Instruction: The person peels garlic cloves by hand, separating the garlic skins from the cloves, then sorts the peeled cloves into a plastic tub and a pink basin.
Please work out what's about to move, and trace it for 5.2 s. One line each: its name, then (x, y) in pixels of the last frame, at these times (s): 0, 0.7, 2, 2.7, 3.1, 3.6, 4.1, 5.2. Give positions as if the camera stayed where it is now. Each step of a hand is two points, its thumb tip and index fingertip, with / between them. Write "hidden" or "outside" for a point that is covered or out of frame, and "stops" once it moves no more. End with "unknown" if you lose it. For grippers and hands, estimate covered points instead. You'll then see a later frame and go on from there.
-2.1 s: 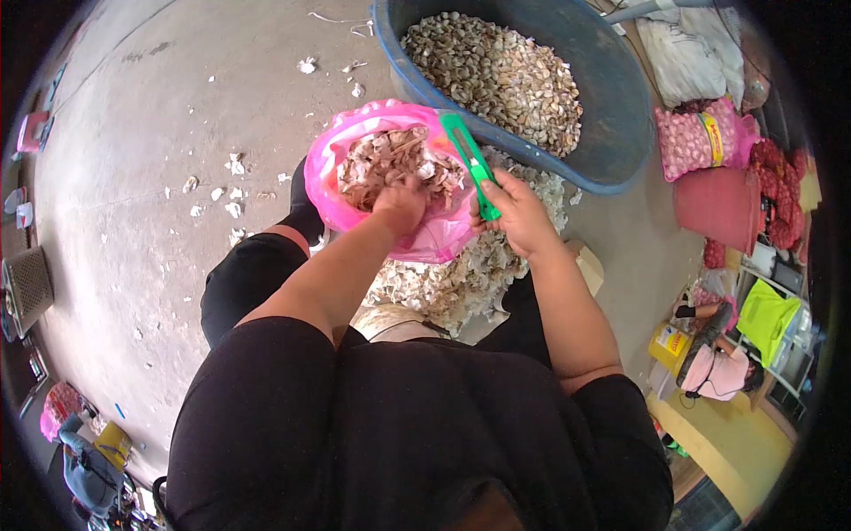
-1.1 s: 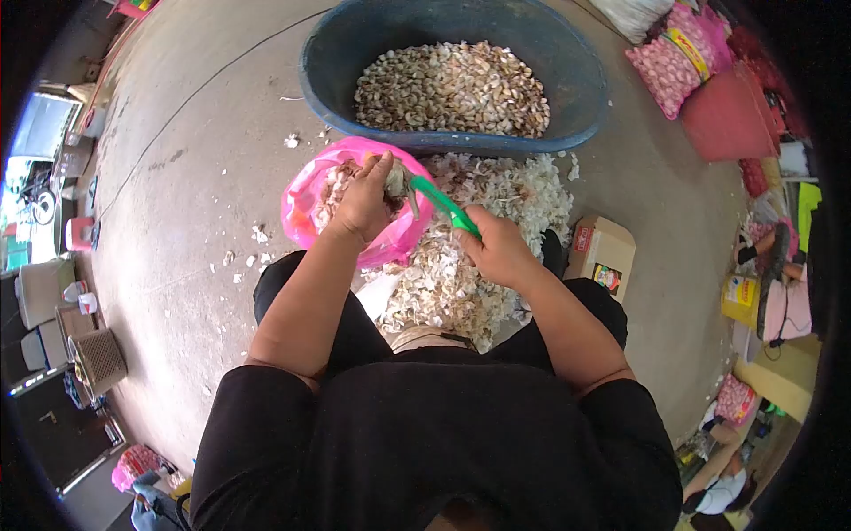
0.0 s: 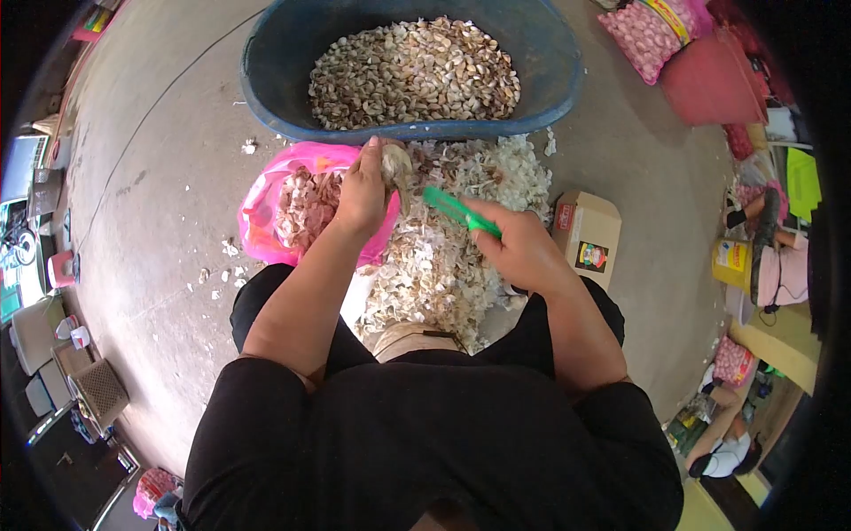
green utility knife: (461, 212) (330, 208) stops
garlic bulb: (395, 163) (372, 173) (455, 220) (459, 225) (453, 198) (453, 205) (415, 175) (454, 209)
left hand: (374, 142)/(401, 147) (379, 176)/(355, 160) (455, 183)/(476, 206) (464, 186)/(480, 216) (456, 188)/(436, 192) (447, 177)/(457, 193) (406, 149)/(425, 165) (450, 200)/(427, 194)
right hand: (481, 231)/(469, 198) (402, 166)/(386, 179) (480, 226)/(472, 236) (493, 236)/(482, 253) (465, 216)/(468, 214) (455, 218)/(463, 245) (504, 181)/(499, 201) (468, 225)/(468, 217)

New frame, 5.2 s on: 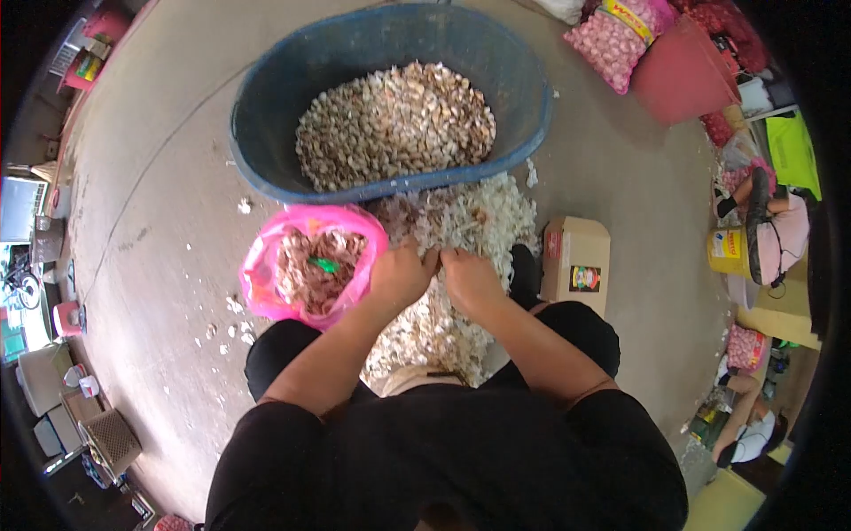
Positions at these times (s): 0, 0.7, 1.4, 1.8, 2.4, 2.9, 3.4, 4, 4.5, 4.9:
garlic bulb: (437, 259) (423, 264) (425, 239) (419, 250) (419, 241) (419, 235) (425, 235) (428, 246) (424, 231) (418, 239)
left hand: (433, 251)/(411, 247) (417, 242)/(426, 257) (420, 236)/(424, 231) (400, 230)/(421, 236) (411, 237)/(407, 239) (402, 223)/(404, 225) (410, 231)/(413, 235) (404, 220)/(423, 233) (409, 219)/(424, 231) (399, 219)/(414, 228)
right hand: (451, 272)/(452, 264) (424, 272)/(427, 284) (432, 233)/(433, 235) (434, 226)/(431, 237) (418, 237)/(417, 241) (438, 217)/(443, 226) (428, 228)/(430, 228) (442, 218)/(438, 230) (421, 228)/(427, 229) (428, 222)/(427, 230)

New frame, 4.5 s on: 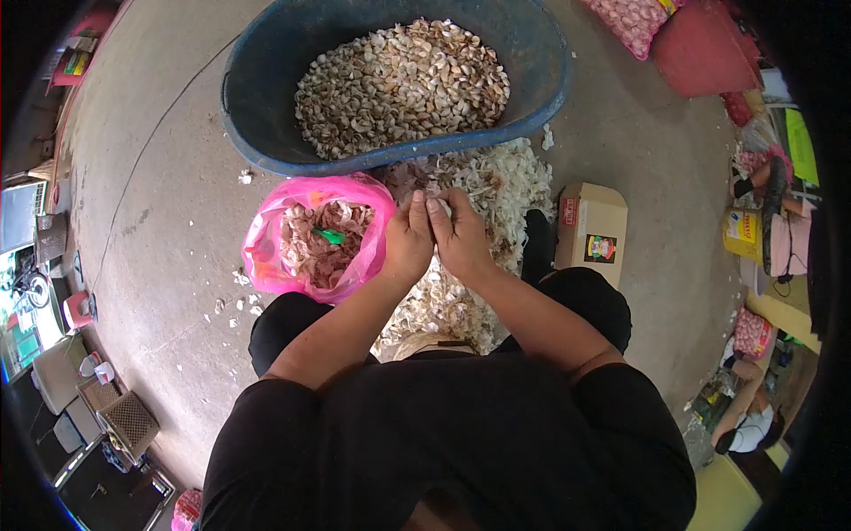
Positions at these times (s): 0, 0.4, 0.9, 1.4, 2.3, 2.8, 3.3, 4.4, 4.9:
left hand: (418, 193)/(435, 204) (407, 192)/(423, 201) (424, 205)/(420, 208) (424, 202)/(442, 212) (412, 188)/(438, 202) (416, 193)/(437, 199) (406, 188)/(429, 200) (446, 224)/(427, 211) (441, 217)/(439, 218)
right hand: (431, 203)/(438, 203) (439, 196)/(437, 204) (450, 186)/(441, 202) (436, 209)/(445, 205) (449, 196)/(450, 198) (427, 209)/(436, 203) (465, 186)/(445, 187) (448, 227)/(452, 215) (442, 228)/(450, 236)

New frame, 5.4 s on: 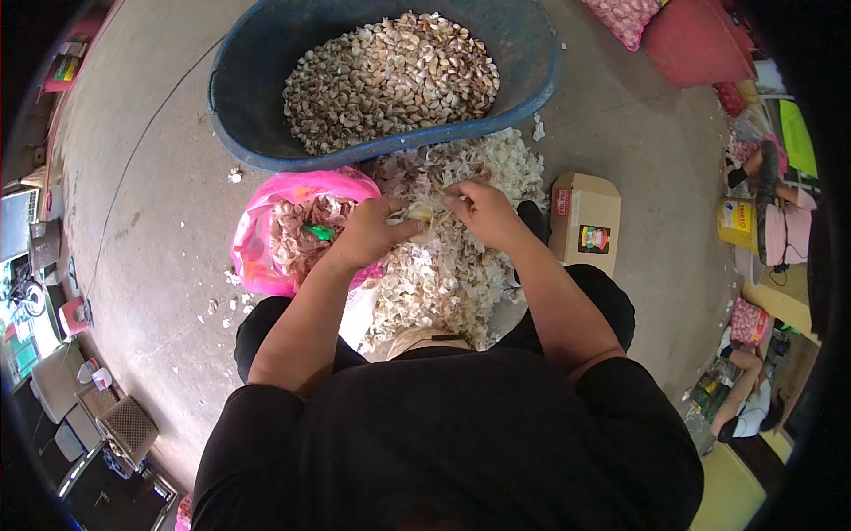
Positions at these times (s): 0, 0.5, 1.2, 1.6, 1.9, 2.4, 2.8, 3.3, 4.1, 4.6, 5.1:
garlic bulb: (414, 212) (428, 203) (419, 202) (427, 204) (409, 217) (417, 217) (388, 193) (411, 208) (422, 204) (433, 212) (440, 202)
left hand: (418, 230)/(410, 220) (420, 205)/(413, 199) (415, 197)/(418, 194) (421, 198)/(422, 198) (412, 191)/(421, 197) (421, 206)/(419, 207) (372, 182)/(390, 180) (402, 189)/(398, 196) (403, 182)/(410, 184) (414, 189)/(424, 190) (407, 186)/(425, 184)
right hand: (445, 205)/(449, 192) (436, 198)/(435, 207) (454, 180)/(444, 189) (428, 211)/(436, 203) (449, 193)/(444, 186) (444, 192)/(427, 194) (458, 120)/(450, 114) (406, 223)/(410, 197) (417, 213)/(423, 199) (429, 220)/(434, 211) (446, 198)/(443, 186)

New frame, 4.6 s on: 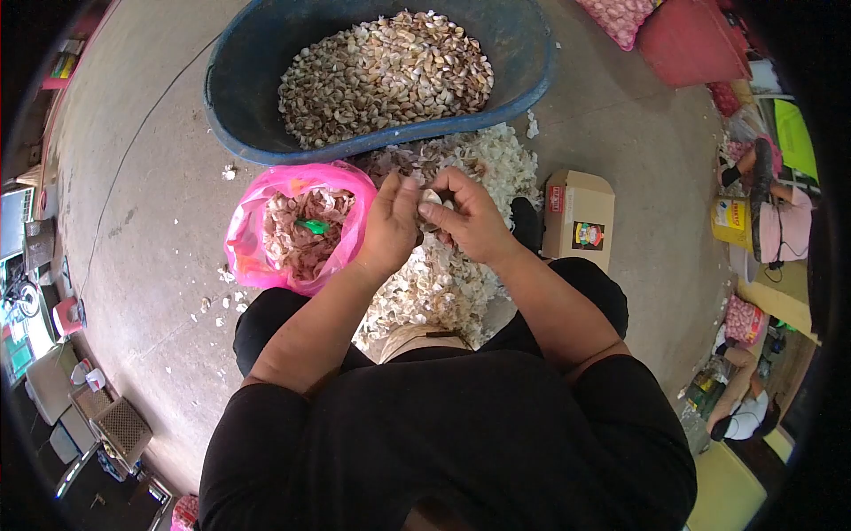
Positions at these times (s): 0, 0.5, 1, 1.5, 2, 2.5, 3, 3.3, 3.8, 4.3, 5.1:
garlic bulb: (428, 200) (435, 192) (424, 193) (420, 191) (414, 195) (407, 204) (408, 198) (411, 202) (396, 201) (468, 195) (415, 204)
left hand: (409, 177)/(420, 179) (402, 175)/(421, 174) (422, 196)/(432, 184) (406, 181)/(418, 182) (399, 179)/(415, 178) (400, 178)/(415, 174) (396, 179)/(419, 177) (403, 184)/(423, 182) (384, 183)/(401, 196) (323, 19)/(337, 33) (415, 220)/(412, 196)
right hand: (425, 208)/(429, 200) (441, 186)/(438, 175) (430, 205)/(431, 189) (434, 199)/(438, 197) (427, 213)/(431, 201) (419, 228)/(421, 221) (434, 198)/(447, 187) (431, 205)/(437, 196) (437, 198)/(446, 206) (475, 154)/(454, 171) (417, 217)/(414, 197)

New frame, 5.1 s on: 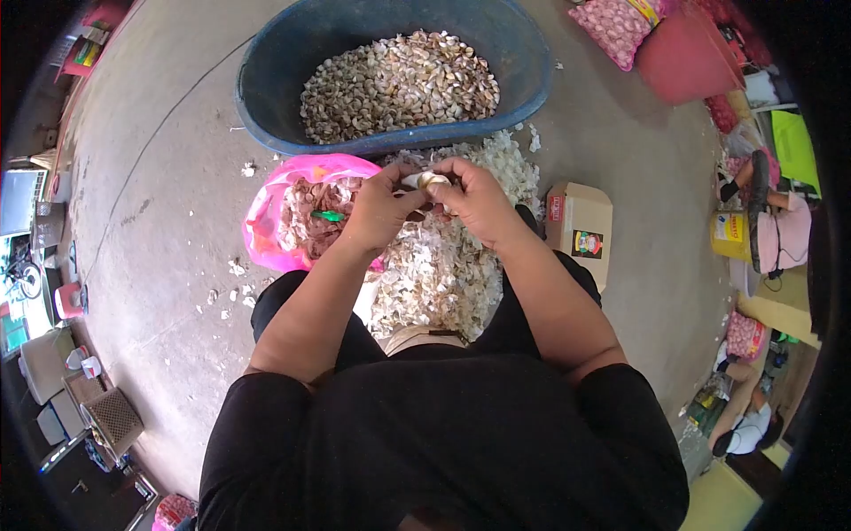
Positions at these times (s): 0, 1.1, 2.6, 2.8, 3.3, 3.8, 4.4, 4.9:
garlic bulb: (427, 182) (413, 161) (430, 148) (421, 156) (408, 155) (412, 165) (421, 165) (424, 165)
left hand: (426, 194)/(424, 176) (415, 170)/(418, 153) (395, 151)/(413, 165) (410, 151)/(426, 164) (390, 145)/(409, 153) (410, 161)/(417, 160) (419, 160)/(419, 167) (418, 165)/(424, 171)
right hand: (428, 191)/(426, 177) (421, 154)/(425, 157) (444, 142)/(436, 158) (423, 166)/(424, 173) (449, 173)/(463, 169) (418, 175)/(426, 159) (421, 179)/(426, 167) (429, 170)/(431, 173)

